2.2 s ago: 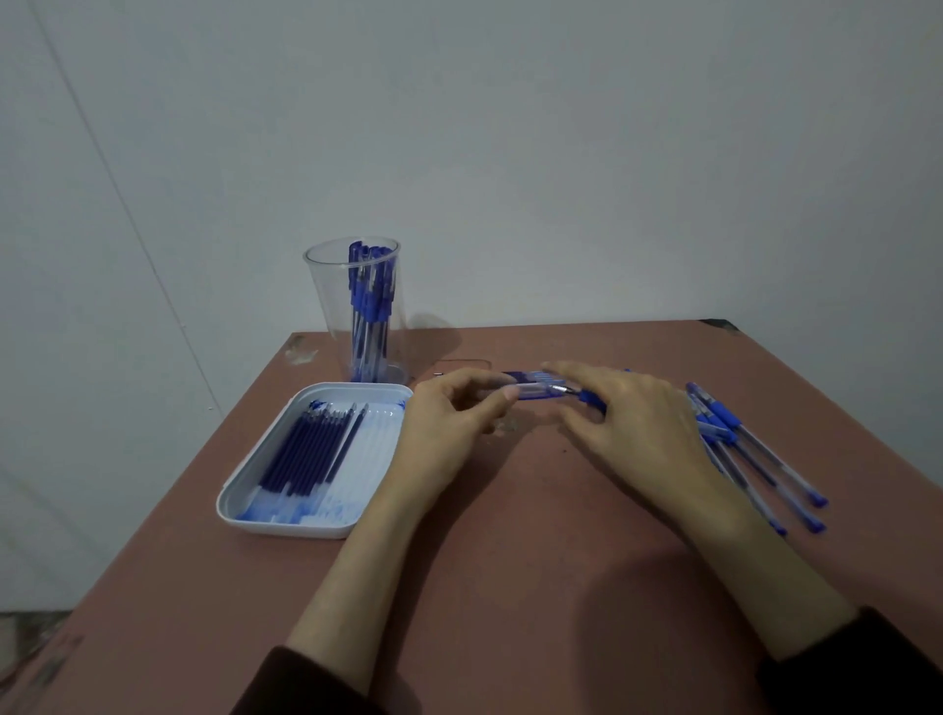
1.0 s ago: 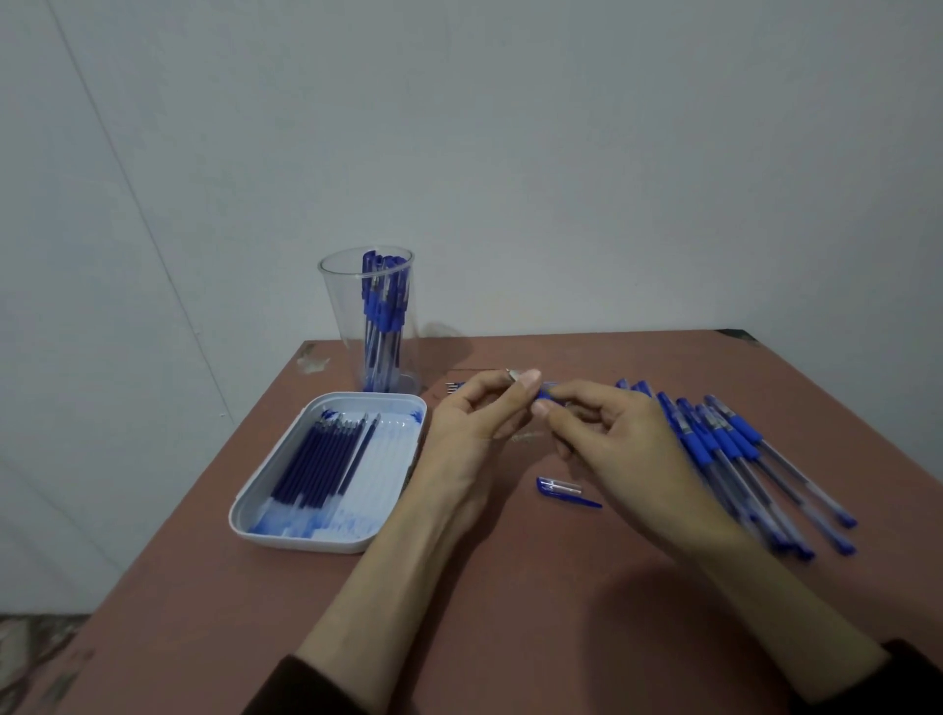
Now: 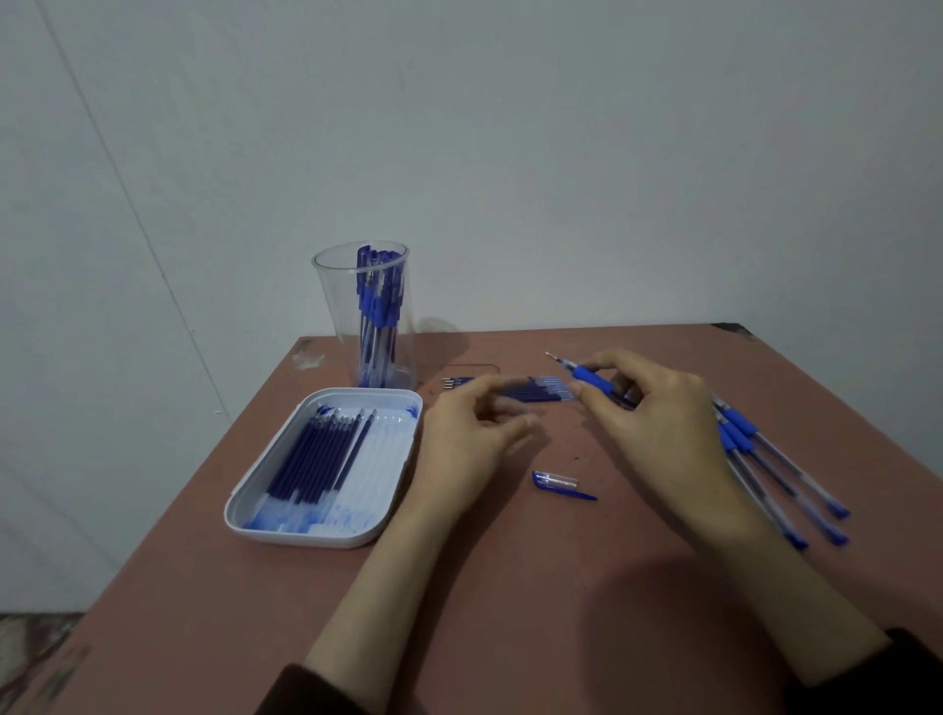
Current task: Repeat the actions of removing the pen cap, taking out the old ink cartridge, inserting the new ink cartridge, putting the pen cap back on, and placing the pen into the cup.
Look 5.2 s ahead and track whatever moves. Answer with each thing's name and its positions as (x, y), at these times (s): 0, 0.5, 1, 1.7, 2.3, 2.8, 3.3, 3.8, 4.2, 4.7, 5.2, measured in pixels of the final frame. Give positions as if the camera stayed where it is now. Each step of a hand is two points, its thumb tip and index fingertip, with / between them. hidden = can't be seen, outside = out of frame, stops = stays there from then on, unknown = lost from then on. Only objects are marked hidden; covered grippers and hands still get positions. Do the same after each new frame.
blue gel pen: (614, 394) (612, 401) (610, 400) (613, 396) (606, 401) (605, 403) (591, 413) (592, 406) (597, 406) (596, 411) (600, 395)
small metal pen tip cone: (530, 415) (533, 454) stops
blue ink cartridge: (553, 357) (549, 367) (530, 400) (488, 341) (501, 376) (497, 375) (497, 375) hidden hidden hidden hidden
blue ink cartridge: (354, 451) (354, 451) (354, 451) hidden hidden hidden (357, 448) (470, 367) (468, 362) (482, 369) (531, 345)
left hand: (536, 420)/(533, 383) (536, 463)/(548, 414) (508, 403)/(520, 392) (457, 341)/(470, 340) (465, 368)/(483, 369) (466, 356)/(479, 346) (361, 443)/(345, 448) (455, 352)/(455, 338) (464, 359)/(457, 347) (475, 363)/(468, 353) (536, 391)/(539, 369)
right hand: (572, 381)/(577, 370) (568, 389)/(570, 379) (581, 404)/(571, 392) (591, 403)/(581, 390) (576, 405)/(569, 392) (579, 409)/(569, 395) (567, 421)/(557, 408) (567, 410)/(560, 395) (572, 407)/(560, 392) (569, 408)/(555, 391) (566, 389)/(558, 371)

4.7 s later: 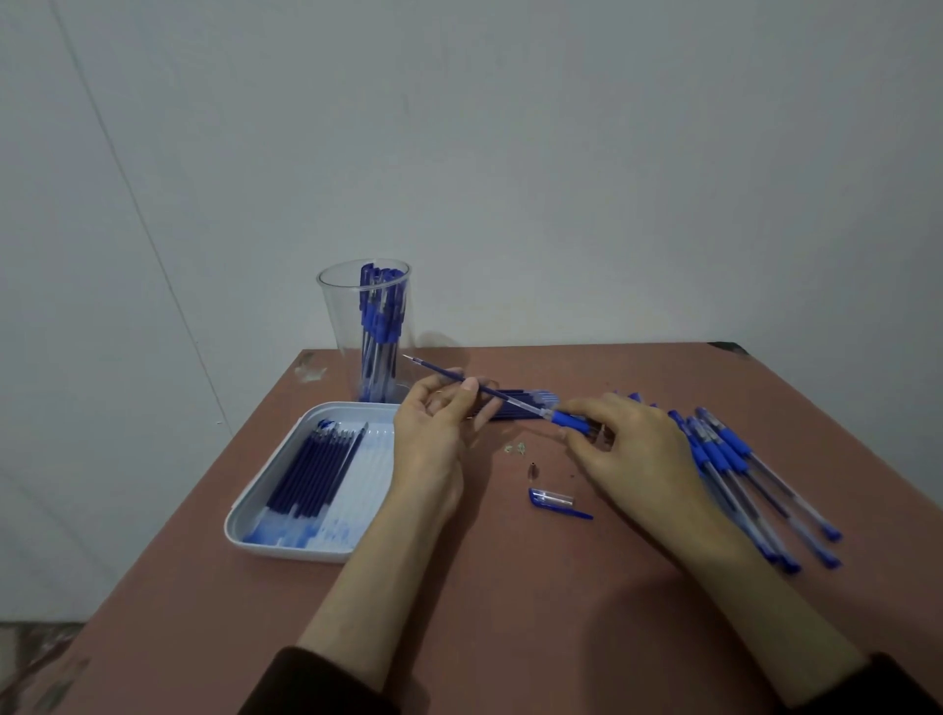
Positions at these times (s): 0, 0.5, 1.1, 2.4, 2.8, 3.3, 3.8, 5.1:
blue gel pen: (592, 429) (596, 414) (611, 410) (579, 415) (577, 416) (580, 447) (582, 457) (595, 430)
clear and blue pen cap: (557, 503) (557, 503) (557, 503) (557, 503) (557, 503) (557, 503) (557, 503) (522, 428)
small metal pen tip cone: (532, 470) (532, 470) hidden (527, 382) (528, 382) (531, 375) (526, 386) hidden
blue ink cartridge: (480, 388) (528, 366) (564, 373) hidden hidden hidden hidden hidden
left hand: (474, 380)/(467, 371) (533, 409)/(536, 387) (527, 411)/(533, 401) (549, 387)/(554, 384) (544, 378)/(553, 376) (540, 390)/(553, 389) (540, 389)/(563, 396) (547, 441)/(538, 421)
right hand: (565, 426)/(552, 408) (562, 407)/(555, 390) (574, 397)/(568, 386) (546, 409)/(529, 399) (546, 410)/(528, 408) (550, 400)/(524, 415) (546, 408)/(544, 446) (560, 431)/(555, 425)

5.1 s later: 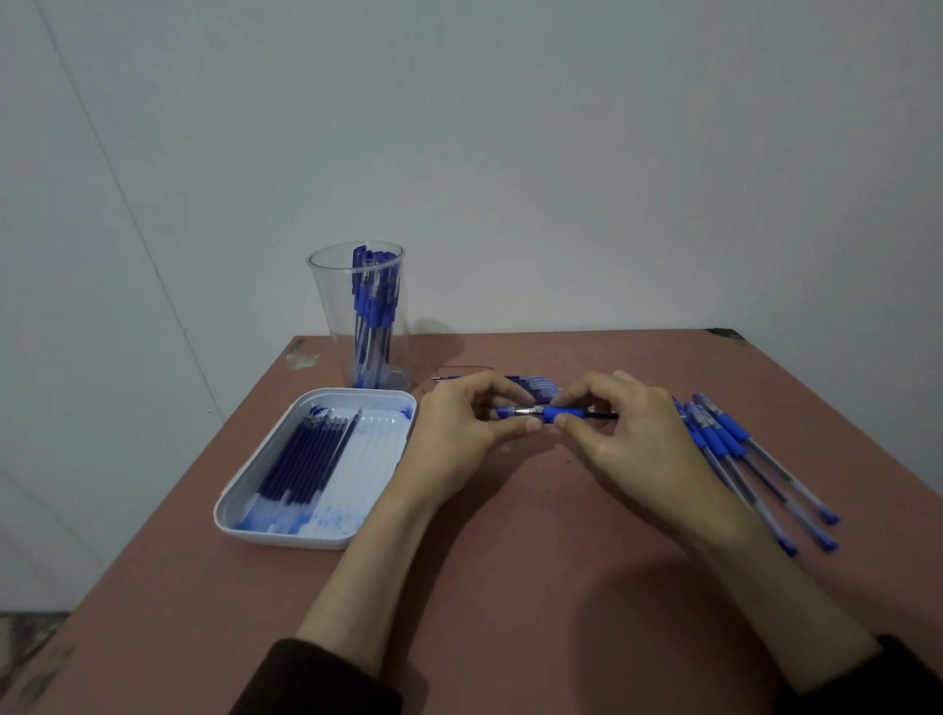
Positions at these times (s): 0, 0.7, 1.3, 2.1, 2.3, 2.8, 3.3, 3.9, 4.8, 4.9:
blue gel pen: (592, 414) (577, 406) (314, 158) (367, 310) hidden hidden hidden hidden hidden hidden
clear and blue pen cap: (519, 413) (511, 393) (235, 72) hidden hidden hidden hidden hidden hidden hidden
blue gel pen: (765, 456) (765, 456) (765, 456) (765, 456) (765, 456) (783, 460) (769, 406) (588, 413) (611, 399) (600, 402)
clear and blue pen cap: (706, 404) (706, 404) (706, 404) (706, 404) (706, 404) (709, 380) (713, 358) (520, 392) (565, 487) (561, 487)
left hand: (543, 426)/(535, 406) (528, 410)/(526, 381) (261, 91)/(248, 52) (366, 232)/(367, 247) (414, 244)/(428, 240) (520, 412)/(531, 398) (501, 404)/(520, 395) (504, 390)/(517, 372) (566, 468)/(555, 459) (540, 415)/(545, 398)
right hand: (557, 416)/(552, 410) (543, 404)/(537, 398) (537, 419)/(520, 397) (530, 424)/(512, 418) (549, 423)/(528, 414) (759, 413)/(744, 419) (722, 377)/(752, 391) (532, 395)/(523, 381) (575, 387)/(571, 375) (559, 389)/(556, 379)

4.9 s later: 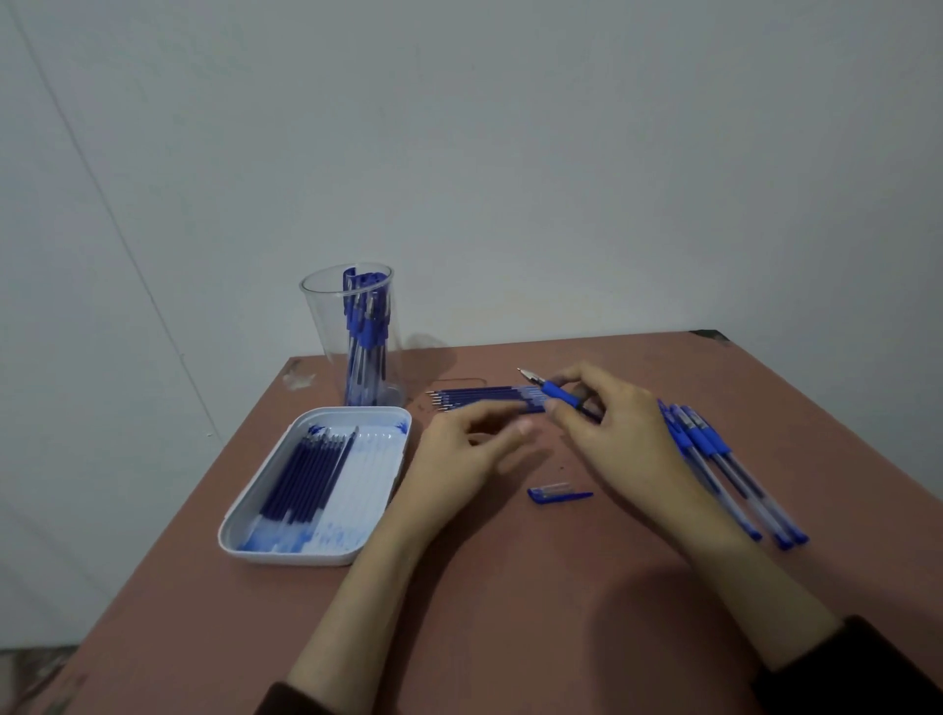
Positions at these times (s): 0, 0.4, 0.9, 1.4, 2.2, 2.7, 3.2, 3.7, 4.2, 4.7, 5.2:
blue gel pen: (585, 410) (548, 443) (556, 416) (565, 421) (597, 409) (581, 419) (588, 416) (602, 410) (586, 414) (584, 415) (561, 434)
small metal pen tip cone: (529, 374) (494, 384) (513, 375) (500, 402) (531, 468) stops
blue ink cartridge: hidden hidden hidden hidden (540, 371) (518, 411) (498, 416) (493, 362) (493, 385) stops
left hand: (530, 424)/(535, 407) (502, 394)/(518, 387) (495, 393)/(491, 361) (504, 393)/(506, 390) (530, 470)/(543, 434) (505, 409)/(510, 405) (477, 420)/(484, 412) (467, 361)/(471, 361) (449, 374)/(475, 378) (468, 373)/(472, 368) (350, 437)/(342, 435)
right hand: (547, 398)/(544, 389) (515, 408)/(494, 423) (525, 398)/(515, 388) (530, 417)/(517, 397) (562, 394)/(559, 379) (546, 420)/(534, 404) (561, 418)/(543, 407) (574, 412)/(557, 393) (557, 416)/(544, 398) (558, 415)/(541, 401) (538, 435)/(527, 423)

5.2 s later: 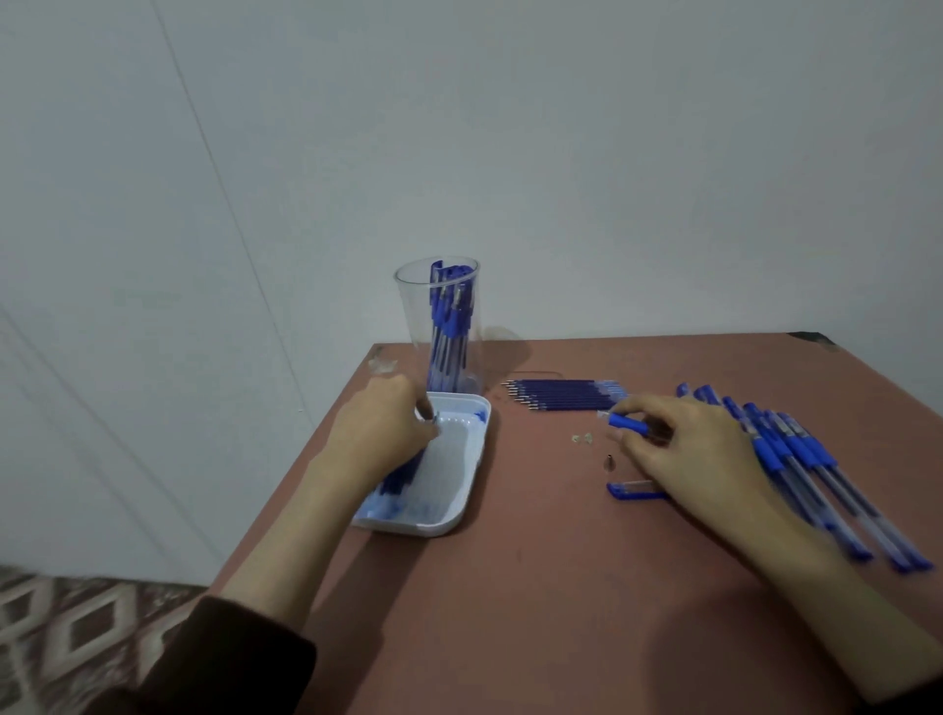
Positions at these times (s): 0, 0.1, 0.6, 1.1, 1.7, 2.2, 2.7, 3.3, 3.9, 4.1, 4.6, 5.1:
blue gel pen: (653, 431) (653, 431) (654, 431) (661, 421) (657, 425) (657, 415) (700, 420) (669, 413) (662, 413) (653, 408) (650, 421) (649, 410)
small metal pen tip cone: (610, 463) (610, 463) (610, 463) (610, 463) (610, 463) (610, 463) (610, 463) (592, 383) (599, 383) (594, 371) (601, 363) (600, 372)
blue ink cartridge: hidden (422, 444) (433, 431) (551, 372) (548, 374) (585, 373) (666, 331) hidden hidden hidden hidden hidden
left hand: (435, 420)/(427, 418) (427, 442)/(413, 440) (424, 431)/(405, 444) (544, 362)/(533, 342) (541, 365)/(525, 351) (591, 378)/(580, 360) (611, 461)/(622, 449) (591, 386)/(598, 379) (604, 388)/(612, 381) (618, 372)/(620, 372) (608, 368)/(609, 370) (610, 376)/(614, 374)
right hand: (620, 431)/(610, 418) (621, 433)/(611, 420) (625, 433)/(615, 420) (631, 420)/(618, 407) (630, 419)/(610, 402) (619, 408)/(610, 388) (671, 364)/(652, 355) (626, 410)/(617, 387) (625, 403)/(607, 387) (615, 393)/(592, 396) (618, 382)/(591, 389) (614, 389)/(597, 387)

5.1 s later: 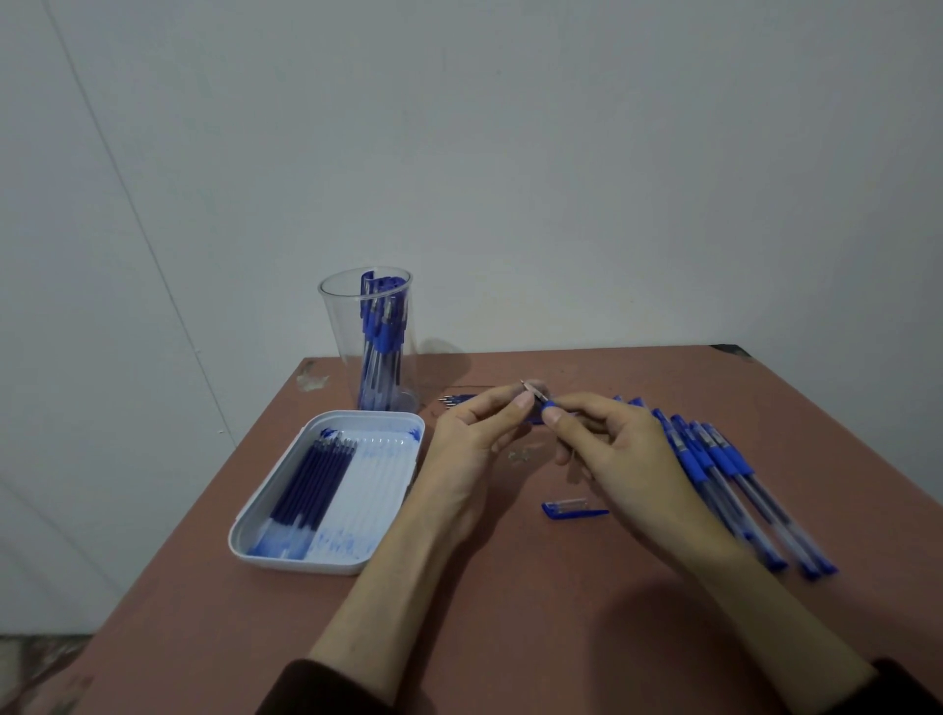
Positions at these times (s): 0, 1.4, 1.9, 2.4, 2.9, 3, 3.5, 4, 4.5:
blue gel pen: (581, 427) (603, 434) (593, 433) (585, 435) (529, 415) (476, 378) (349, 238) (375, 339) hidden
clear and blue pen cap: (570, 509) (523, 434) (522, 435) (522, 439) (467, 374) (413, 337) (321, 159) hidden hidden
left hand: (542, 393)/(547, 390) (536, 438)/(541, 422) (547, 443)/(547, 424) (550, 446)/(541, 403) (488, 384)/(481, 364) (432, 343)/(424, 321) (330, 176)/(321, 136) (369, 281)/(378, 284) (523, 407)/(543, 393)
right hand: (546, 406)/(529, 405) (575, 435)/(557, 427) (563, 435)/(549, 430) (562, 434)/(544, 430) (543, 435)/(520, 405) (544, 434)/(526, 401) (547, 440)/(528, 406) (541, 446)/(522, 420) (615, 425)/(597, 416)

